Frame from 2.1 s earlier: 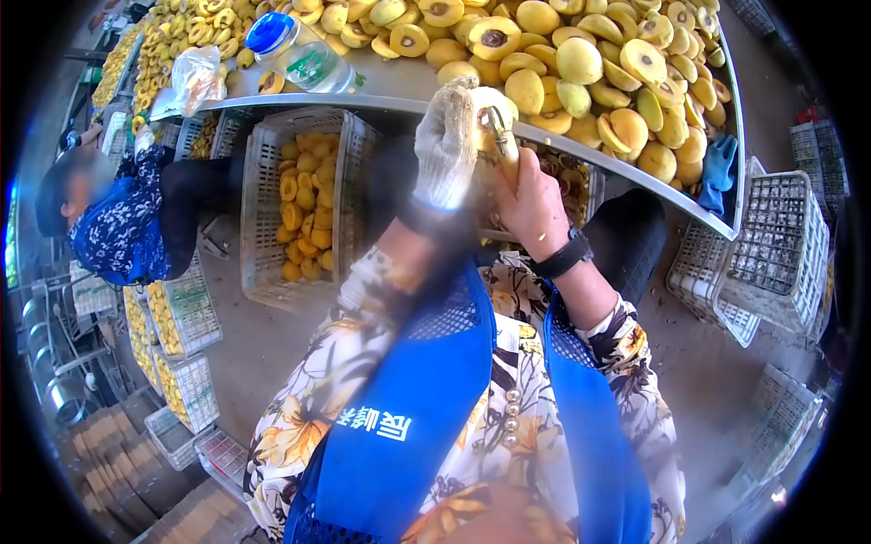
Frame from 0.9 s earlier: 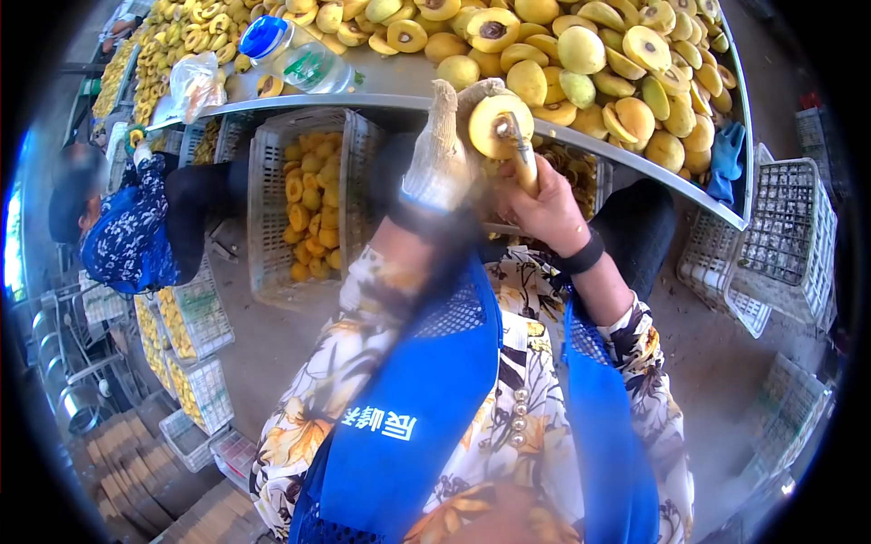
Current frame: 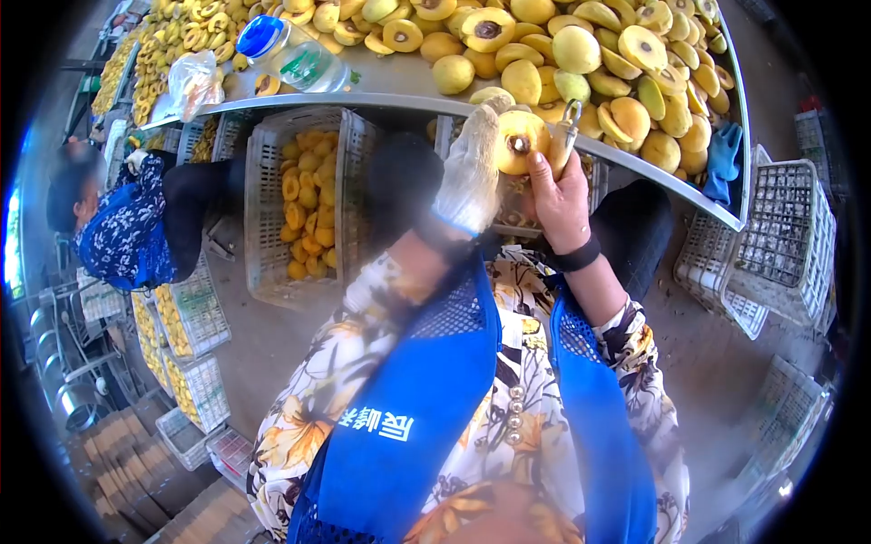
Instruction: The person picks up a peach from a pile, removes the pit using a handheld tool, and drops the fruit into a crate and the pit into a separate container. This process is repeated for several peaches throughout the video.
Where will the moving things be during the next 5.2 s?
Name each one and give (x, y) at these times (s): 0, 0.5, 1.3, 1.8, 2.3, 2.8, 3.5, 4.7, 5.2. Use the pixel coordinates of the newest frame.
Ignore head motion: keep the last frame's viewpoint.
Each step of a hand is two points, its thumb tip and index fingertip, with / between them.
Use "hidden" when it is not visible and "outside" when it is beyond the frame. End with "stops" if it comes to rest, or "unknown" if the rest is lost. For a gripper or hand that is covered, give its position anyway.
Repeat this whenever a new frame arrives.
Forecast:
wooden-handled pitting tool: (563, 139) (557, 135) (511, 177) (498, 181) (496, 192) (523, 200) (534, 170) (487, 183) (495, 177)
yellow peach half: (520, 141) (506, 132) (511, 151) (501, 150) (507, 162) (344, 161) hidden hidden hidden
yellow peach half: (453, 73) (453, 73) (453, 73) (453, 73) (453, 73) (453, 73) (446, 76) (482, 150) (483, 138)
left hand: (482, 114)/(513, 109) (477, 110)/(503, 104) (508, 134)/(515, 121) (489, 118)/(499, 119) (495, 126)/(511, 139) (334, 129)/(339, 130) (428, 51)/(451, 68) (468, 114)/(476, 120) (459, 111)/(477, 118)
right hand: (534, 152)/(541, 139) (544, 156)/(560, 147) (510, 212)/(524, 201) (488, 206)/(492, 199) (481, 226)/(482, 218) (514, 219)/(528, 212) (516, 193)/(532, 171) (480, 207)/(497, 193) (494, 205)/(484, 208)

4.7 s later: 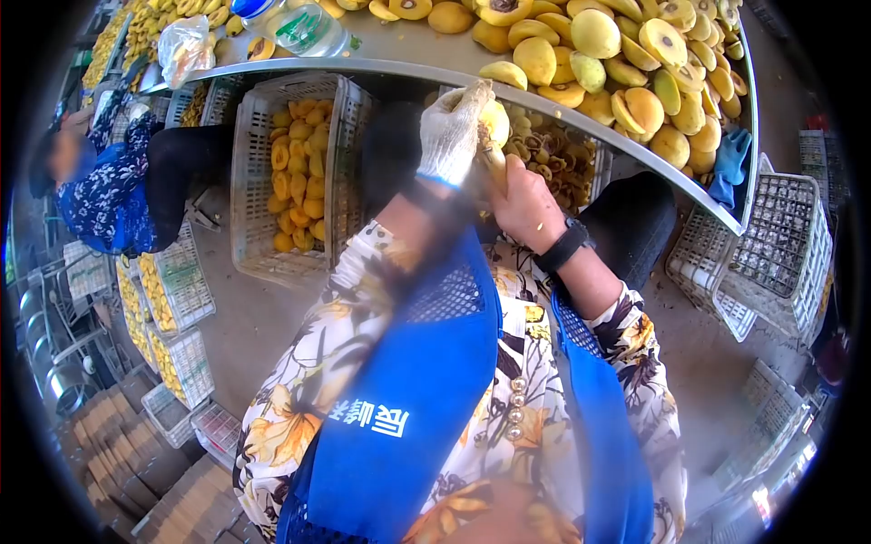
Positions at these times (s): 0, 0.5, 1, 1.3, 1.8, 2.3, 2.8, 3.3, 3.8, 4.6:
wooden-handled pitting tool: (494, 160) (507, 154) (508, 180) (519, 184) (530, 95) (522, 123) (504, 143) (522, 135) (509, 148) (517, 158)
yellow peach half: (504, 75) (504, 75) (504, 75) (513, 70) (492, 115) (500, 101) (496, 116) (516, 112) (509, 117) (460, 108)
left hand: (481, 86)/(488, 93) (472, 81)/(490, 91) (397, 70)/(367, 58) (533, 68)/(511, 48) (462, 69)/(498, 82) (463, 72)/(489, 67) (480, 88)/(495, 85) (495, 94)/(502, 79) (497, 89)/(508, 89) (429, 78)/(466, 91)
right hand: (486, 184)/(504, 172) (505, 184)/(493, 187) (509, 198)/(518, 192) (518, 202)/(521, 183) (512, 115)/(529, 88) (507, 150)/(528, 145) (502, 177)/(521, 162) (511, 166)/(527, 158) (493, 177)/(496, 173) (491, 187)/(493, 181)

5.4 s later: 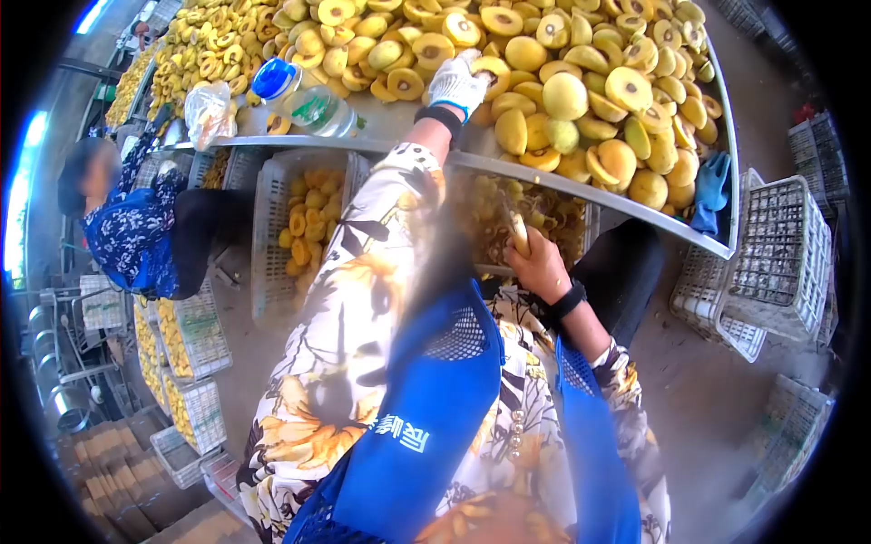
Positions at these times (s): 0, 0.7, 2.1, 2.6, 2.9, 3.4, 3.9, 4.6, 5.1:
wooden-handled pitting tool: (517, 228) (519, 162) (480, 224) (479, 229) (475, 228) (470, 232) (494, 212) (460, 233) (456, 238)
yellow peach half: (489, 76) (473, 171) (481, 198) (485, 203) (484, 204) (477, 207) (433, 190) (449, 204) (460, 208)
left hand: (490, 75)/(477, 59) (429, 150)/(467, 142) (470, 172)/(478, 169) (478, 182)/(480, 173) (465, 171)/(475, 169) (473, 170)/(478, 174) (405, 163)/(421, 161) (443, 176)/(440, 172) (444, 173)/(453, 174)
right hand: (508, 248)/(517, 239) (502, 178)/(508, 175) (467, 256)/(468, 248) (473, 251)/(475, 238) (465, 261)/(460, 258) (460, 260)/(459, 258) (485, 236)/(488, 231) (457, 255)/(465, 247) (452, 272)/(447, 266)

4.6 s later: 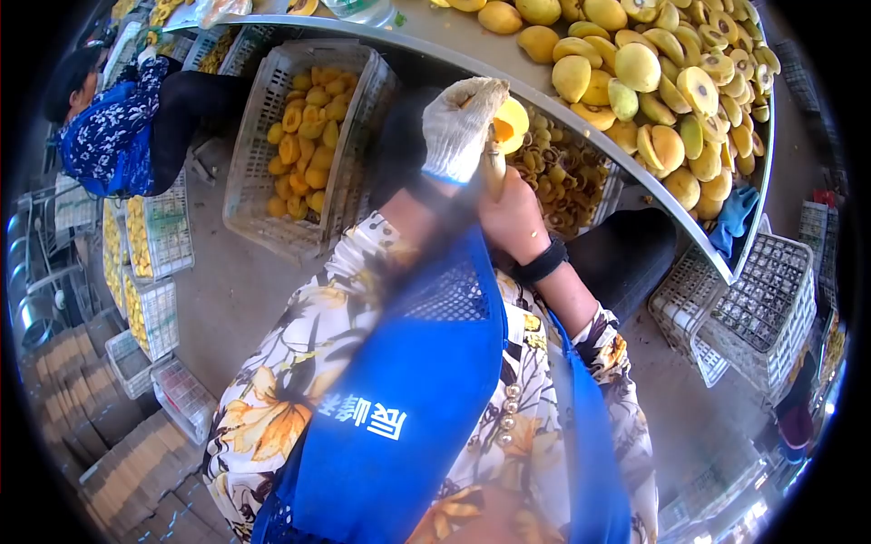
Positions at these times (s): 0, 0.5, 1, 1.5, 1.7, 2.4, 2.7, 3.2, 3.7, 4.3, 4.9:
wooden-handled pitting tool: (494, 163) (492, 166) (524, 179) (474, 171) (514, 169) (613, 215) (623, 222) (602, 183) (665, 103) (597, 129) (572, 150)
yellow peach half: (508, 125) (514, 134) (489, 106) (431, 105) (419, 97) hidden hidden hidden hidden hidden hidden
yellow peach half: hidden hidden hidden hidden hidden hidden hidden (561, 29) (614, 92) (586, 91) (578, 114)
left hand: (501, 93)/(496, 88) (500, 91)/(506, 97) (447, 61)/(482, 75) (397, 76)/(408, 65) (383, 65)/(397, 60) (612, 45)/(608, 18) (604, 58)/(600, 26) (574, 37)/(556, 14) (606, 36)/(618, 67) (571, 50)/(587, 64) (589, 83)/(595, 88)
right hand: (485, 186)/(494, 180) (477, 203)/(473, 195) (513, 200)/(514, 193) (470, 196)/(477, 180) (505, 200)/(510, 181) (592, 245)/(595, 219) (605, 244)/(610, 224) (584, 201)/(599, 183) (631, 105)/(637, 82) (578, 157)/(600, 143) (563, 171)/(572, 158)

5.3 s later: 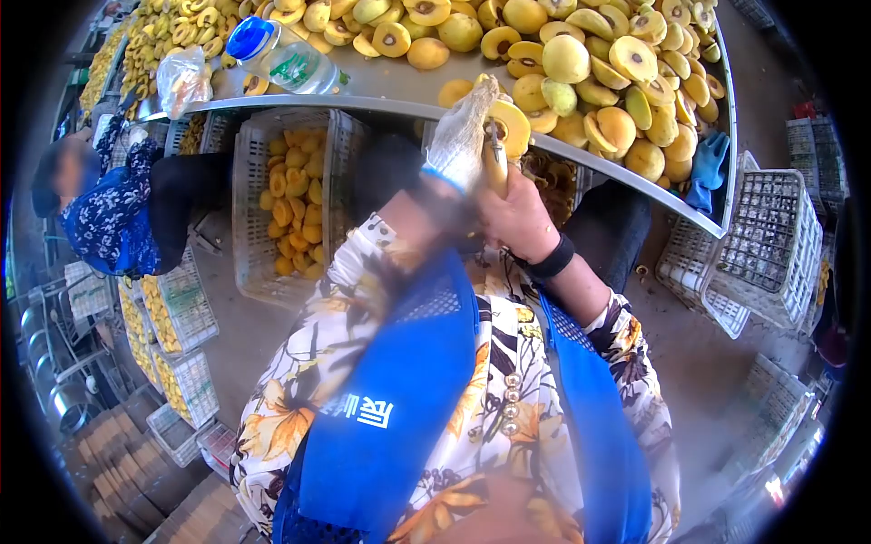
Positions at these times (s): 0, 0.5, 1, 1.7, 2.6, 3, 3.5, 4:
wooden-handled pitting tool: (495, 160) (488, 167) (499, 186) (560, 124) (506, 164) (489, 167) (493, 178) (500, 191)
yellow peach half: (572, 56) (572, 56) (572, 56) (513, 120) (495, 133) (487, 133) (501, 142) (297, 161)
left hand: (490, 99)/(500, 94) (470, 84)/(487, 102) (430, 89)/(401, 78) (507, 118)/(498, 88) (482, 100)/(507, 106) (469, 103)/(479, 101) (496, 107)/(497, 119) (293, 138)/(293, 141)
right hand: (481, 191)/(483, 186) (477, 213)/(477, 204) (493, 210)/(505, 201) (519, 137)/(534, 118) (497, 188)/(512, 177) (477, 188)/(488, 184) (474, 206)/(476, 201) (496, 216)/(498, 215)

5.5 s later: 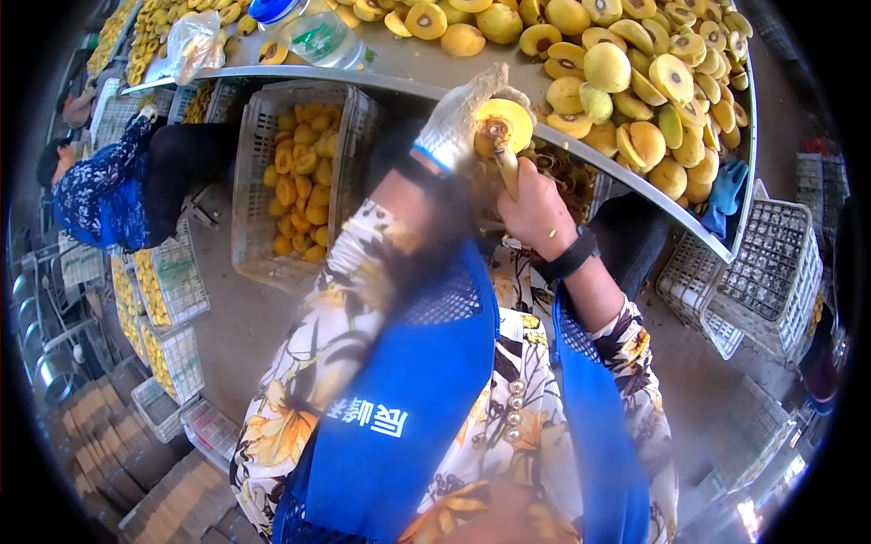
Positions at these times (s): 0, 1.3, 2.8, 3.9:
wooden-handled pitting tool: (505, 160) (493, 190) (512, 136) (510, 154)
yellow peach half: (426, 20) (426, 20) (512, 110) (387, 107)
left hand: (494, 77)/(517, 97) (425, 32)/(407, 1) (500, 71)/(517, 83) (364, 78)/(396, 89)
right hand: (503, 189)/(514, 177) (491, 208)/(503, 200) (498, 168)/(519, 161) (495, 196)/(499, 193)

